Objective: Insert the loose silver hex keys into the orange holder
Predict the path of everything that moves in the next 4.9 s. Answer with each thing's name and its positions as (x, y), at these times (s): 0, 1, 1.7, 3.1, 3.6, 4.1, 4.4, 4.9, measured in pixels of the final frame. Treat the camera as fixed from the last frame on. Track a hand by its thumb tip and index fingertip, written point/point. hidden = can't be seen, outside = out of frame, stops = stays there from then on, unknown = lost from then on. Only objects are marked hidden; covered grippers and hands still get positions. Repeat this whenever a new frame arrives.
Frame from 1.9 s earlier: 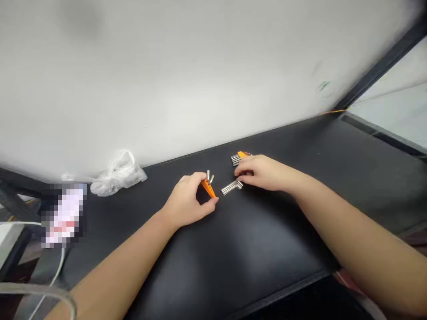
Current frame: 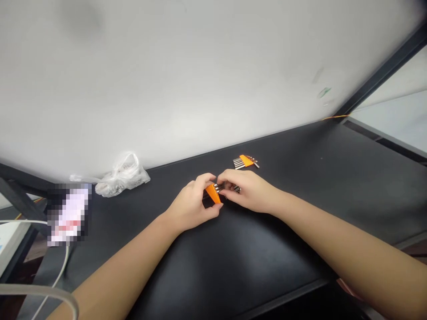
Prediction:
silver hex key: hidden (232, 189) (224, 184) hidden hidden hidden hidden hidden
silver hex key: hidden hidden hidden (231, 193) (233, 186) (223, 188) (222, 189) (218, 189)
left hand: (218, 206)/(217, 179) (215, 199)/(214, 185) stops
right hand: (225, 193)/(221, 189) (245, 186)/(244, 188) (238, 185)/(238, 188) (244, 185)/(241, 189) (247, 187)/(246, 188) (239, 191)/(238, 195) (235, 190)/(233, 195) (224, 191)/(220, 192)

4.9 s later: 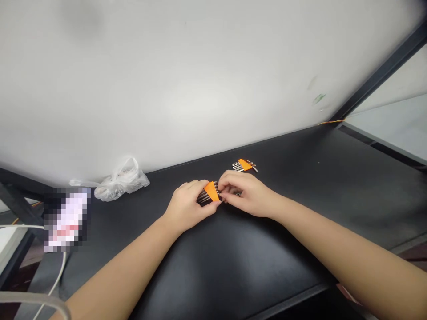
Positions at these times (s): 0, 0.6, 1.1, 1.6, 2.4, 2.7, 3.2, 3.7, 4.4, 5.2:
orange hex key holder: (211, 191) (208, 189) (210, 191) (209, 190) (209, 191) (211, 191) (206, 188) (200, 184) (205, 187) (208, 191)
thin silver hex key: hidden (230, 199) (231, 195) (226, 189) (220, 194) (217, 196) hidden hidden hidden hidden
thin silver hex key: hidden hidden (230, 201) (230, 201) (230, 201) (230, 201) (229, 201) (229, 202) (216, 194) (218, 196)
left hand: (216, 203)/(213, 189) (214, 199)/(209, 184) (214, 201)/(210, 187) (213, 200)/(210, 186) (213, 201)/(209, 187) (213, 201)/(209, 189) (211, 196)/(207, 184) (205, 192)/(200, 179) (209, 197)/(207, 182) (212, 200)/(209, 187)
right hand: (225, 195)/(221, 196) (234, 190)/(228, 188) (244, 191)/(242, 195) (243, 194)/(240, 195) (233, 194)/(234, 199) (224, 196)/(221, 200) (221, 195)/(212, 196) (240, 201)/(239, 203) (229, 198)/(229, 202) (228, 195)/(222, 199)

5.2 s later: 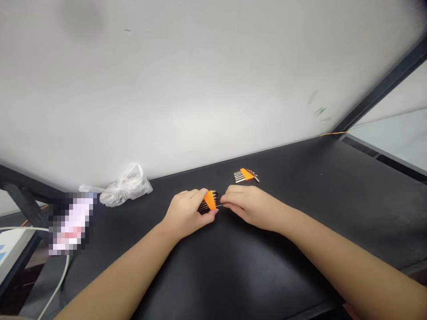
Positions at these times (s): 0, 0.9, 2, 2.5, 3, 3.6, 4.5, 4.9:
orange hex key holder: (210, 200) (208, 195) (188, 186) stops
orange hex key holder: (247, 174) (247, 174) (227, 195) (212, 202) (212, 200) (217, 202) (218, 212) (214, 213)
bunch of silver hex keys: hidden hidden hidden hidden hidden hidden (226, 210) (219, 204)
left hand: (213, 209)/(211, 196) (212, 206)/(210, 192) (211, 203)/(214, 187) (213, 208)/(210, 200) (211, 210)/(213, 201) (222, 206)/(222, 205) (221, 214)/(222, 220) (219, 215)/(216, 217)
right hand: (229, 205)/(223, 209) (219, 204)/(215, 205) (231, 201)/(217, 188) (227, 201)/(216, 196) (213, 207)/(217, 205) (223, 200)/(222, 201) (228, 203)/(229, 213) (222, 200)/(223, 207)

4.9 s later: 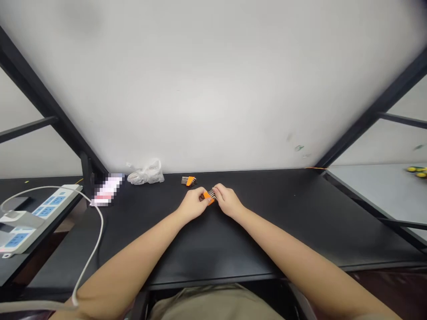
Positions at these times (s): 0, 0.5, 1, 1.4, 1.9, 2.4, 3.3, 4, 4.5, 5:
bunch of silver hex keys: (213, 193) (216, 197) (219, 196) (220, 197) (222, 196) (221, 197) (223, 197) (221, 197) stops
left hand: (212, 199)/(209, 201) (215, 202)/(212, 207) (207, 206)/(205, 207) (207, 205)/(204, 206) (207, 205)/(205, 206) (208, 205)/(207, 205) (209, 205)/(207, 205) (210, 204)/(208, 205) stops
right hand: (215, 189)/(216, 196) (220, 198)/(217, 200) (224, 190)/(224, 190) (225, 190)/(226, 192) (229, 184)/(231, 188) (226, 185)/(227, 189) (227, 187)/(224, 188) (226, 189)/(223, 190) (226, 186)/(220, 186) (227, 189)/(218, 191)

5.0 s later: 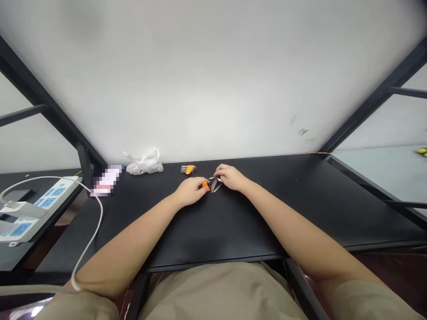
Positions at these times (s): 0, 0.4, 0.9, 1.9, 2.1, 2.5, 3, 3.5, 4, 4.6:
orange hex key holder: (206, 186) (204, 182) (204, 181) (199, 177) (200, 176) (201, 176) (200, 176) (206, 180) (204, 180) (202, 179)
large silver hex key: hidden hidden hidden (213, 189) (211, 180) (213, 179) (212, 179) (212, 185) (210, 185) (206, 185)
left hand: (208, 188)/(211, 185) (206, 185)/(205, 188) (206, 185)/(206, 187) (201, 178)/(203, 170) (203, 179)/(204, 169) (206, 183)/(204, 167) (206, 184)/(204, 168) (213, 189)/(210, 172) (207, 187)/(207, 172) (205, 186)/(204, 169)
right hand: (223, 176)/(214, 179) (227, 190)/(215, 187) (217, 194)/(216, 189) (224, 188)/(221, 189) (223, 179)/(219, 181) (224, 177)/(221, 179) (224, 178)/(221, 180) (214, 188)/(212, 185) (214, 182)/(211, 178) (224, 186)/(223, 187)

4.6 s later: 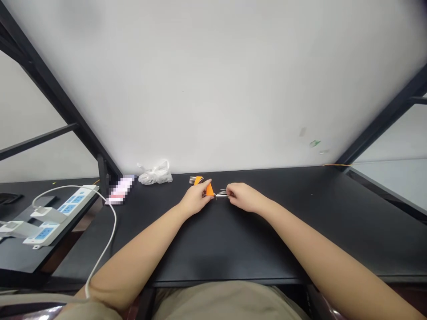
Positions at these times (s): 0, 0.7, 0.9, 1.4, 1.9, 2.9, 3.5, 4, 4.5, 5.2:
right hand: (232, 198)/(232, 199) (231, 190)/(228, 193) (229, 192)/(226, 194) (232, 190)/(228, 193) (232, 190)/(228, 192) (232, 195)/(231, 196) (237, 199)/(237, 200) (230, 193)/(226, 195) (230, 193)/(225, 195) (222, 198)/(221, 197)

